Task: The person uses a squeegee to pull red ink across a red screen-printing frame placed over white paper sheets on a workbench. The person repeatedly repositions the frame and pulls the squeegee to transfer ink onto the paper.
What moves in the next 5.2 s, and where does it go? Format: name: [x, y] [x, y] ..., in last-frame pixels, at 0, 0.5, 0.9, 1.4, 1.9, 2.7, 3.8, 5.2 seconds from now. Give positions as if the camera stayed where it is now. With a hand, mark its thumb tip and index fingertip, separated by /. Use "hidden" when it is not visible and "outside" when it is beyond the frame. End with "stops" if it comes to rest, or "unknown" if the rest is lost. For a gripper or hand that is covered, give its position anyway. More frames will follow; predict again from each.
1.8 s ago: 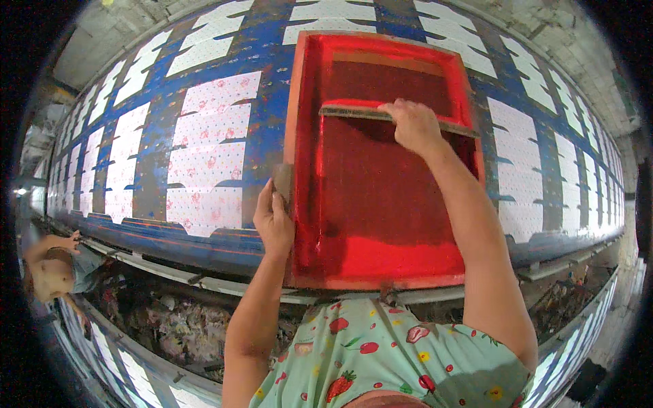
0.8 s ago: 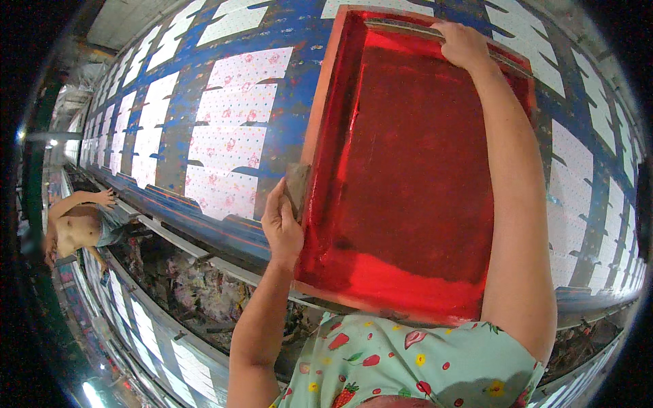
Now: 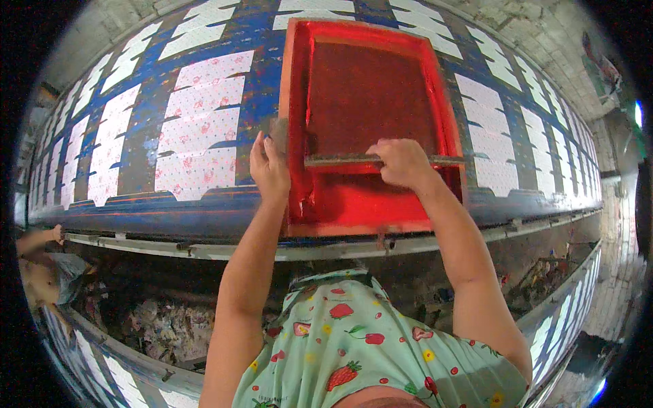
red screen-printing frame: [371, 117] [370, 116] [349, 114] [352, 121] [355, 127] [399, 108] [454, 127] [464, 133]
wooden squeegee: [388, 160] [380, 215] [385, 216] [385, 216] [386, 222] [453, 204] [503, 213] [503, 205]
left hand: [267, 140]/[261, 132] [278, 135]/[253, 126] [269, 143]/[253, 138] [256, 148]/[242, 146] [269, 153]/[260, 152] [335, 124]/[323, 115] [434, 152]/[422, 143] [436, 120]/[426, 116]
right hand: [385, 165]/[372, 156] [359, 238]/[365, 208] [419, 261]/[427, 244] [463, 213]/[470, 196] [448, 198]/[457, 176] [498, 182]/[501, 167] [526, 195]/[528, 185] [510, 209]/[501, 196]

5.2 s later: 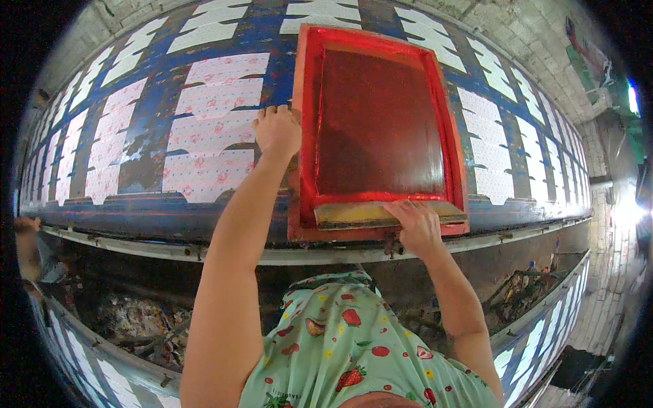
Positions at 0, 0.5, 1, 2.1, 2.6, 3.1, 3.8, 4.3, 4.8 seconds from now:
red screen-printing frame: [377, 126] [365, 140] [365, 138] [373, 129] [381, 133] [381, 133] [381, 133] [379, 134] [403, 125]
wooden squeegee: [392, 214] [384, 96] [381, 44] [395, 208] [396, 222] [396, 222] [396, 222] [386, 233] [411, 221]
left hand: [290, 113]/[283, 111] [278, 120]/[272, 112] [273, 124]/[272, 117] [267, 107]/[264, 107] [532, 337]/[534, 312] [494, 314]/[490, 301] [262, 148]/[252, 153] [277, 162]/[258, 157] [289, 143]/[273, 136]
right hand: [407, 220]/[388, 202] [389, 101]/[375, 90] [384, 48]/[374, 39] [404, 209]/[388, 197] [325, 266]/[326, 237] [352, 318]/[336, 302] [471, 241]/[468, 233] [450, 201]/[459, 179] [473, 189]/[476, 173]

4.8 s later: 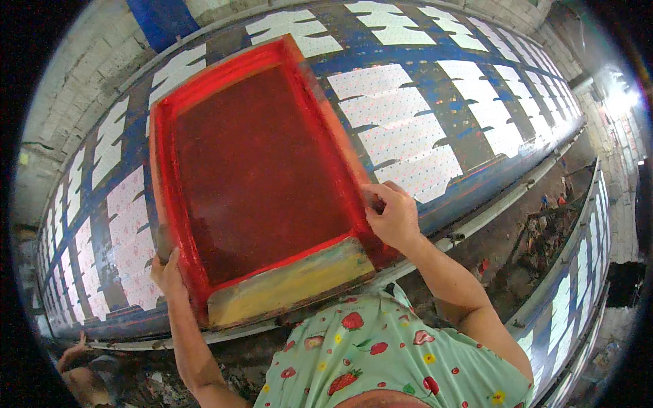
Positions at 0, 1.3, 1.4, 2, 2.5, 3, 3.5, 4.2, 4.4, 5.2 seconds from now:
red screen-printing frame: [259, 175] [399, 135] [388, 139] [397, 138] [396, 136] [391, 136] [384, 132] [389, 135] [392, 134] [381, 136]
wooden squeegee: [292, 284] [446, 217] [445, 216] [445, 204] [436, 193] [380, 89] [355, 49] [401, 115] [424, 167] [448, 214]
left hand: [175, 247]/[167, 243] [326, 192]/[311, 191] [329, 191]/[314, 190] [328, 182]/[305, 176] [331, 186]/[309, 178] [323, 198]/[307, 191] [327, 205]/[307, 199] [322, 187]/[305, 184] [326, 183]/[304, 179] [322, 184]/[301, 184]
right hand: [372, 207]/[366, 186] [479, 177]/[479, 160] [473, 210]/[468, 195] [459, 201]/[441, 196] [443, 193]/[428, 186] [382, 92]/[368, 86] [359, 50]/[342, 43] [402, 119]/[393, 115] [429, 168]/[417, 163] [459, 242]/[453, 225]

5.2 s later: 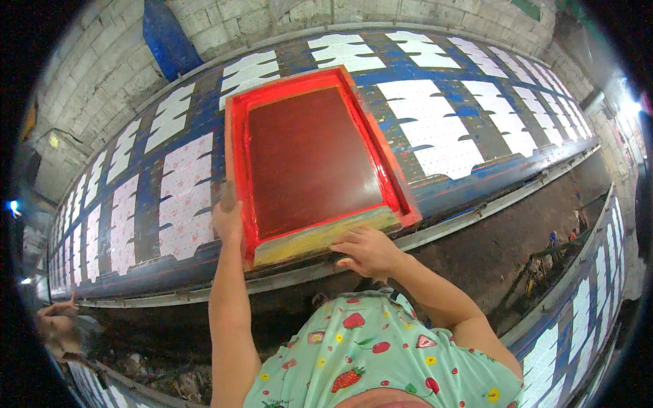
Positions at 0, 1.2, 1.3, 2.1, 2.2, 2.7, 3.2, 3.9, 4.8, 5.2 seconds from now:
red screen-printing frame: [310, 163] [319, 151] [321, 150] [425, 129] [429, 129] [424, 135] [432, 126] [433, 129] [420, 130] [423, 132]
wooden squeegee: [326, 236] [338, 233] [341, 231] [461, 197] [465, 197] [466, 194] [467, 184] [463, 173] [397, 67] [399, 70]
left hand: [240, 202]/[227, 200] [232, 208]/[227, 207] [233, 206]/[228, 204] [362, 172]/[351, 171] [370, 170]/[358, 169] [376, 170]/[365, 170] [386, 156]/[365, 153] [381, 160]/[362, 153] [378, 174]/[362, 164] [378, 174]/[361, 164]
right hand: [338, 267]/[335, 248] [409, 189]/[407, 170] [413, 186]/[410, 168] [495, 167]/[492, 156] [497, 168]/[495, 156] [497, 182]/[495, 166] [476, 189]/[465, 181] [470, 176]/[458, 167] [401, 70]/[389, 65] [403, 72]/[394, 71]

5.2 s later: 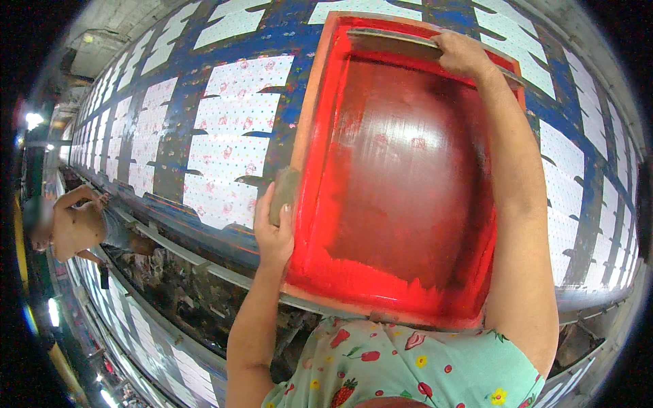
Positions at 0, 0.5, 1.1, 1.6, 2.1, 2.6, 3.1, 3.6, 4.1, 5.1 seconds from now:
red screen-printing frame: [406, 168] [410, 177] [415, 180] [421, 189] [417, 178] [425, 181] [512, 200] [552, 214] [560, 225] [551, 219]
wooden squeegee: [439, 48] [426, 185] [381, 298] [386, 300] [382, 296] [385, 305] [477, 309] [517, 307] [525, 310] [529, 309]
left hand: [285, 206]/[273, 183] [286, 190]/[277, 171] [306, 180]/[283, 160] [293, 177]/[279, 169] [291, 184]/[278, 179] [289, 189]/[280, 182] [384, 199]/[372, 189] [476, 231]/[466, 223] [485, 231]/[472, 223] [502, 175]/[490, 161]
right hand: [445, 54]/[433, 45] [434, 194]/[429, 182] [370, 307]/[382, 285] [462, 309]/[472, 299] [475, 281]/[499, 262] [490, 292]/[505, 275] [544, 282]/[557, 265] [562, 284]/[574, 268] [560, 299]/[572, 287] [534, 317]/[534, 305]

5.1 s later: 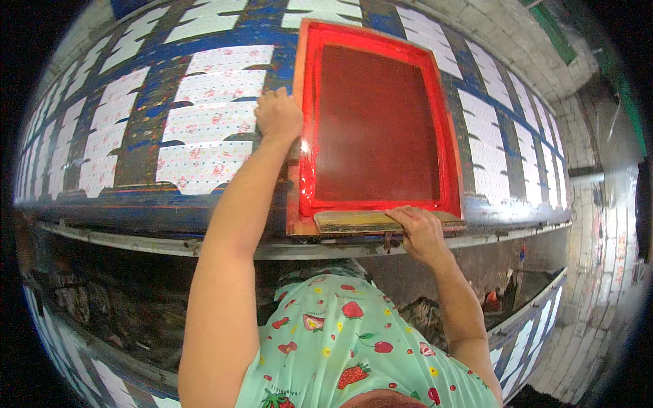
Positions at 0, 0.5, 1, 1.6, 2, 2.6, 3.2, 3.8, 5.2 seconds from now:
red screen-printing frame: [375, 124] [372, 122] [368, 118] [369, 123] [371, 125] [373, 132] [363, 127] [375, 129] [479, 145]
wooden squeegee: [390, 220] [384, 125] [376, 45] [376, 59] [386, 142] [384, 221] [384, 219] [372, 225] [480, 221]
left hand: [292, 98]/[281, 93] [285, 105]/[272, 93] [278, 112]/[266, 97] [277, 109]/[267, 96] [279, 104]/[269, 93] [277, 100]/[269, 90] [266, 104]/[253, 114] [271, 113]/[263, 127] [413, 128]/[410, 133]
right hand: [403, 228]/[390, 212] [390, 129]/[381, 119] [379, 48]/[369, 42] [383, 64]/[376, 59] [394, 144]/[384, 137] [374, 242]/[383, 214] [465, 231]/[470, 221] [446, 202]/[452, 182] [508, 200]/[511, 190]

